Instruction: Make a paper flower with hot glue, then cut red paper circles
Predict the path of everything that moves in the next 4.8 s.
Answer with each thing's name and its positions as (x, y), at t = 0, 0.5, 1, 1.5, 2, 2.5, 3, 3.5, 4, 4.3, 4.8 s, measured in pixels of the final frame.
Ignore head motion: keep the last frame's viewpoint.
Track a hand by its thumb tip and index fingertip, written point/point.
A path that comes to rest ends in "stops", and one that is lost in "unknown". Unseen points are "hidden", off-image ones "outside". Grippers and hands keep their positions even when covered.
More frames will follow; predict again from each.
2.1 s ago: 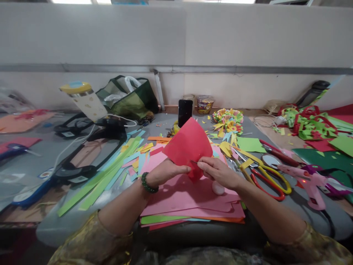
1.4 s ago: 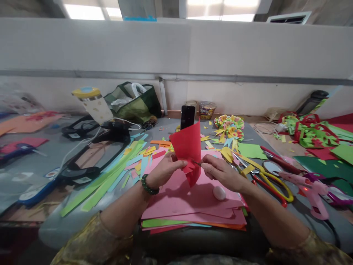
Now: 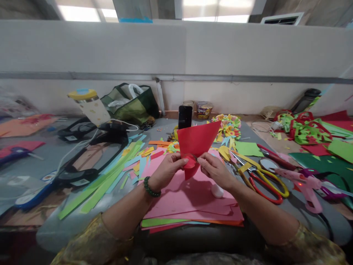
red paper sheet: (197, 141) (199, 142) (198, 147) (197, 149) (200, 144) (197, 151) (194, 157) (196, 156) (201, 152) (202, 150) (202, 146)
small dark thread snips: (197, 158) (198, 160) (198, 163) (199, 165) (197, 160) (196, 165) (196, 169) (195, 168) (197, 164) stops
left hand: (192, 161)/(192, 162) (193, 164)/(192, 166) (191, 167)/(191, 169) (189, 172)/(192, 171) (195, 160)/(194, 161) (195, 167)/(189, 170) (198, 174)/(189, 175) (198, 174)/(192, 171) (192, 171)/(188, 173) (189, 171)/(182, 173) (191, 173)/(183, 174)
right hand: (195, 157)/(201, 165) (196, 159)/(204, 167) (195, 161)/(202, 168) (195, 165)/(201, 170) (195, 158)/(201, 166) (194, 164)/(200, 169) (194, 167)/(198, 173) (194, 168)/(199, 173) (195, 163)/(201, 169) (195, 165)/(201, 170) (193, 166)/(201, 172)

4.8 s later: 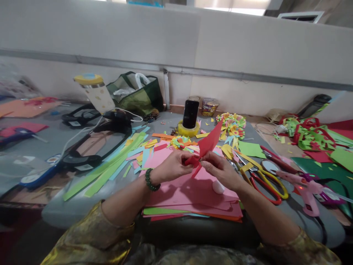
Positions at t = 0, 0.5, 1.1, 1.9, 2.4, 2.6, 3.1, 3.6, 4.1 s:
red paper sheet: (209, 142) (206, 141) (198, 141) (185, 134) (199, 141) (193, 144) (176, 138) (179, 145) (179, 144)
small dark thread snips: (201, 160) (200, 161) (203, 160) (205, 162) (220, 147) (217, 149) (213, 154) (209, 161) (208, 161)
left hand: (196, 167)/(188, 168) (189, 170)/(186, 167) (187, 172)/(190, 171) (188, 138)/(188, 144) (204, 164)/(204, 156) (200, 155)/(197, 153) (192, 138)/(190, 150) (195, 153)/(190, 159) (197, 153)/(193, 154)
right hand: (199, 161)/(205, 167) (198, 163)/(201, 166) (197, 166)/(204, 165) (198, 164)/(200, 165) (205, 153)/(211, 147) (205, 160)/(208, 151) (214, 147)/(205, 159) (210, 152)/(206, 167) (208, 152)/(202, 167)

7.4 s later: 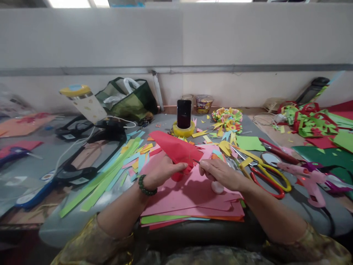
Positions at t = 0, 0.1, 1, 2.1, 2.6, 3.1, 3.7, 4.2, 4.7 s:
red paper sheet: (177, 149) (178, 149) (176, 152) (181, 145) (181, 145) (181, 147) (181, 152) (183, 152) (187, 149)
left hand: (190, 165)/(186, 167) (192, 166)/(187, 166) (190, 170)/(185, 173) (195, 163)/(186, 170) (195, 165)/(187, 172) (196, 167)/(187, 174) (195, 174)/(189, 178) (196, 175)/(189, 176) (196, 165)/(190, 168)
right hand: (198, 159)/(204, 177) (196, 160)/(204, 178) (195, 166)/(202, 180) (200, 161)/(205, 169) (198, 161)/(203, 169) (197, 163)/(203, 170) (196, 168)/(200, 173) (196, 167)/(201, 172) (196, 162)/(202, 168)

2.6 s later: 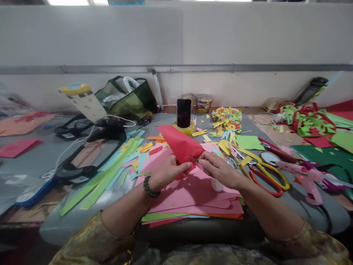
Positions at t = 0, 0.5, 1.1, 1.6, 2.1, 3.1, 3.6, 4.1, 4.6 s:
red paper sheet: (181, 144) (181, 145) (181, 151) (183, 151) (187, 148) (186, 145) (178, 139) (177, 128) (183, 126)
small dark thread snips: (197, 160) (197, 163) (196, 166) (196, 166) (197, 161) (196, 159) (198, 156) (199, 146) (205, 141)
left hand: (195, 164)/(187, 171) (195, 166)/(187, 172) (194, 173)/(188, 176) (196, 173)/(189, 174) (196, 163)/(190, 167) (194, 161)/(191, 160) (195, 161)/(191, 166) (194, 156)/(191, 158) (199, 153)/(197, 153)
right hand: (198, 159)/(203, 167) (197, 162)/(202, 168) (196, 166)/(200, 171) (195, 165)/(200, 171) (196, 160)/(201, 166) (196, 158)/(202, 164) (197, 158)/(199, 163) (198, 148)/(202, 154) (205, 142)/(208, 148)

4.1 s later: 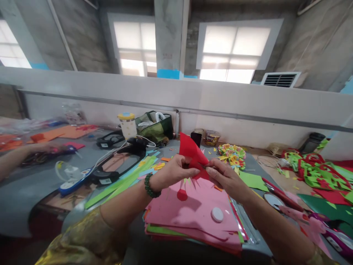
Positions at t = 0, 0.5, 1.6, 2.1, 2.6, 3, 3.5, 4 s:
red paper sheet: (192, 152) (196, 152) (202, 174) (203, 189) (187, 203) (183, 199) (215, 168) (226, 182)
small dark thread snips: (205, 167) (209, 165) (217, 160) (217, 159) hidden hidden hidden (197, 175)
red paper circle: hidden hidden (206, 156) (208, 158) (201, 159) (172, 164) (172, 161) (182, 164)
left hand: (201, 173)/(199, 175) (205, 172)/(203, 173) (213, 163)/(212, 167) (214, 166)/(212, 169) (210, 164)/(201, 166) (184, 166)/(172, 171) (183, 164)/(172, 165) (191, 165)/(185, 168)
right hand: (204, 167)/(207, 174) (209, 165)/(211, 171) (217, 159)/(216, 164) (217, 160)/(216, 164) (221, 150)/(220, 157) (195, 188)/(203, 180) (234, 164)/(230, 159) (196, 182)/(197, 186)

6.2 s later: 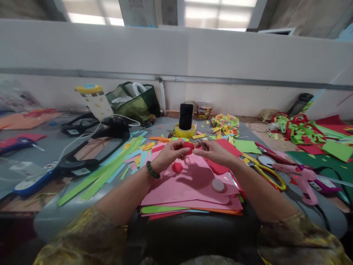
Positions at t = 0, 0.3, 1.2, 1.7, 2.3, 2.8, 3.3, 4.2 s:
small dark thread snips: (204, 146) (196, 141) (195, 147) (201, 142) (194, 146) (193, 145) (193, 145) (192, 147)
right hand: (191, 152)/(202, 151) (196, 141)/(204, 152) (192, 142)/(195, 152) (190, 149)/(196, 153) (194, 139)/(196, 152) (192, 141)/(196, 154) (193, 141)/(196, 154) (191, 145)/(198, 156)

